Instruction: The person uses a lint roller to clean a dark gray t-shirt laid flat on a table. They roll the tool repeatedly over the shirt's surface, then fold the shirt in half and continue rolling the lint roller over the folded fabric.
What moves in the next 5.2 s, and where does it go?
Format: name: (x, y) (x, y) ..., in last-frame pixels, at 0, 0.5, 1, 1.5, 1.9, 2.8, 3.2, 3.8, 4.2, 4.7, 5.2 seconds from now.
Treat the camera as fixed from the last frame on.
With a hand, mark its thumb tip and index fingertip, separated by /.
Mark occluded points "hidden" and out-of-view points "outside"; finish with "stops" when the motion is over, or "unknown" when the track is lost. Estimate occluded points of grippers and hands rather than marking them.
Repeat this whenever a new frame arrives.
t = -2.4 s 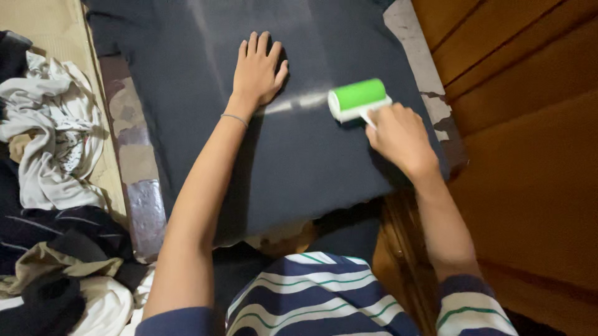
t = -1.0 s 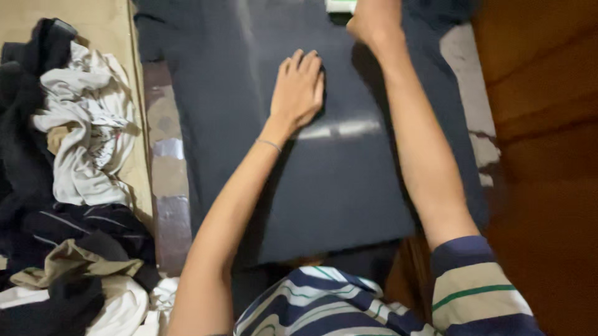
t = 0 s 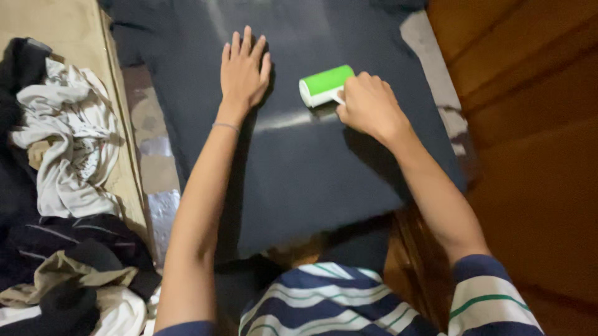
green and white lint roller: (328, 86) outside (296, 47) (339, 150) (289, 60) (261, 42) (296, 140) (228, 7) outside (254, 104) (230, 61)
left hand: (267, 56)/(260, 38) (258, 58)/(244, 38) (255, 47)/(241, 42) (267, 90)/(251, 74) (266, 101)/(250, 81) (232, 80)/(209, 57) (225, 90)/(211, 69) (224, 94)/(191, 70) (220, 95)/(189, 73) (190, 90)/(177, 76) (190, 93)/(168, 72)
right hand: (344, 100)/(349, 95) outside (315, 67)/(314, 64) (368, 156)/(370, 155) (312, 67)/(314, 60) (272, 71)/(274, 67) (319, 160)/(324, 157) (247, 29)/(250, 17) (223, 14)/(224, 5) (271, 144)/(276, 140) (252, 94)/(253, 90)

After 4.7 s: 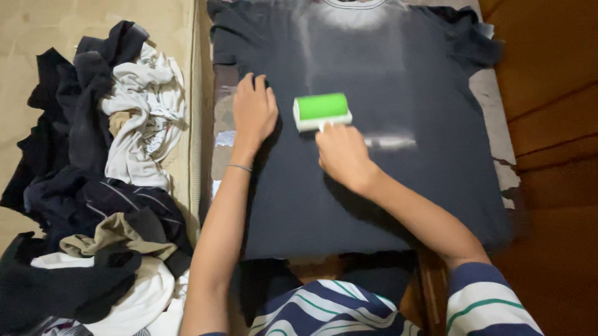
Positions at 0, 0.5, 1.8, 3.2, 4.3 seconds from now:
green and white lint roller: (322, 112) (310, 73) (270, 176) (286, 162) (322, 233)
left hand: (270, 89)/(262, 75) (268, 92)/(255, 71) (289, 251)/(273, 219) (251, 264)/(251, 255) (278, 205)/(276, 188)
right hand: (328, 149)/(332, 147) (320, 104)/(323, 101) (269, 228)/(275, 217) (288, 230)/(288, 223) (339, 288)/(334, 250)

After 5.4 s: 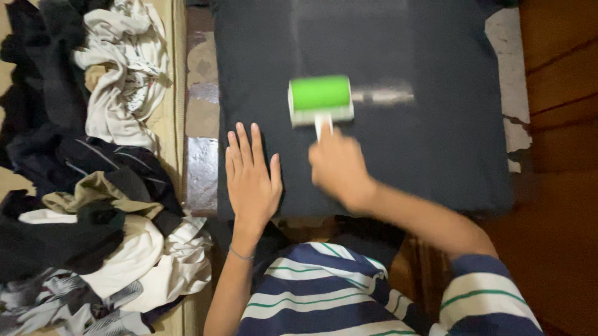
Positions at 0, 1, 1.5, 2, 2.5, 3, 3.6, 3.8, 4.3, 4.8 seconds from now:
green and white lint roller: (320, 101) (368, 50) (385, 194) (413, 54) (426, 160) (473, 109) (486, 113) (473, 40) (497, 133) (465, 60)
left hand: (274, 156)/(252, 125) (314, 166)/(316, 127) (339, 168)/(344, 132) (355, 166)/(350, 135) (382, 172)/(380, 134) (432, 196)/(427, 155) (449, 212)/(449, 167) (451, 214)/(453, 167) (427, 157)/(431, 128) (400, 91)/(401, 63)
right hand: (327, 162)/(330, 157) (369, 107)/(375, 76) (392, 235)/(393, 202) (421, 102)/(421, 73) (424, 213)/(435, 181) (466, 152)/(478, 130) (486, 142)/(489, 129) (486, 62)/(492, 53) (522, 133)/(534, 137) (477, 75)/(480, 70)

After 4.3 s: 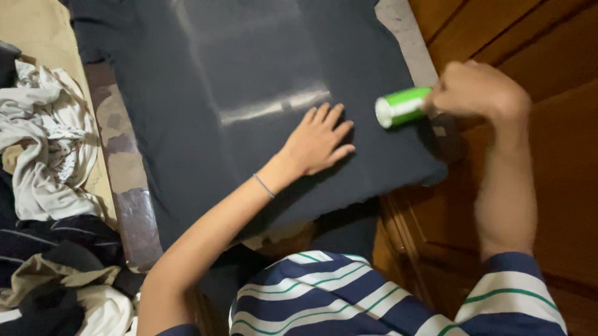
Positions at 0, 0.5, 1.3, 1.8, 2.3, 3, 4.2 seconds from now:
green and white lint roller: (406, 107) (357, 50) outside (352, 68) (308, 21) outside hidden
left hand: (352, 149)/(348, 121) (309, 95)/(303, 68) (280, 68)/(269, 39) (275, 57)/(262, 33) (251, 56)/(239, 39) (250, 54)/(237, 38) (224, 52)/(208, 31)
right hand: (426, 102)/(438, 102) (370, 61)/(373, 55) outside (361, 84)/(363, 75) (315, 37)/(321, 37) outside outside

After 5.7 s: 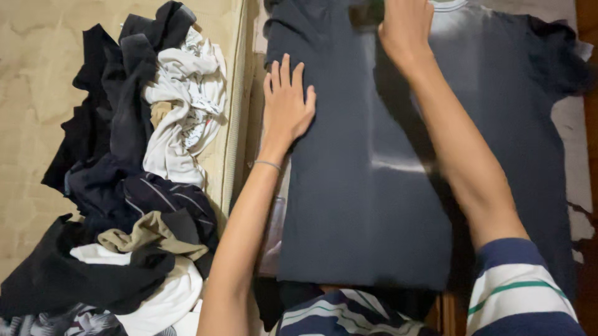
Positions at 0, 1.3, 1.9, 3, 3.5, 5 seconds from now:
green and white lint roller: hidden (340, 46) (351, 29) (323, 152) (313, 62) (316, 139)
left hand: (310, 89)/(297, 63) (303, 82)/(295, 58) (276, 172)/(284, 159) (254, 205)/(263, 195) (272, 230)/(265, 221) (277, 258)/(270, 250)

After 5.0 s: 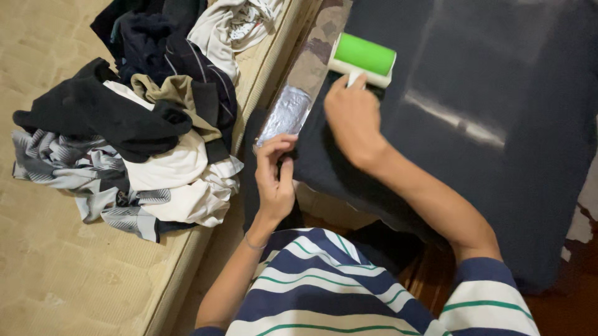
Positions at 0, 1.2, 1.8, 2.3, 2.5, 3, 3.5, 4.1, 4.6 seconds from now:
green and white lint roller: (362, 61) (379, 186) (442, 66) (433, 203) (451, 122) (481, 180) (501, 143) (524, 233) (543, 205)
left hand: (288, 161)/(286, 147) (331, 138)/(332, 109) (342, 147)/(341, 115) (362, 160)/(360, 128) (403, 198)/(399, 138) (406, 217)/(406, 156) (413, 219)/(417, 163) (461, 234)/(472, 204) (476, 248)/(489, 219)
right hand: (341, 106)/(347, 78) (372, 224)/(369, 197) (416, 95)/(431, 72) (434, 241)/(438, 222) (446, 153)/(459, 143) (483, 216)/(490, 202) (490, 173)/(501, 164) (515, 261)/(529, 252) (539, 231)/(554, 222)

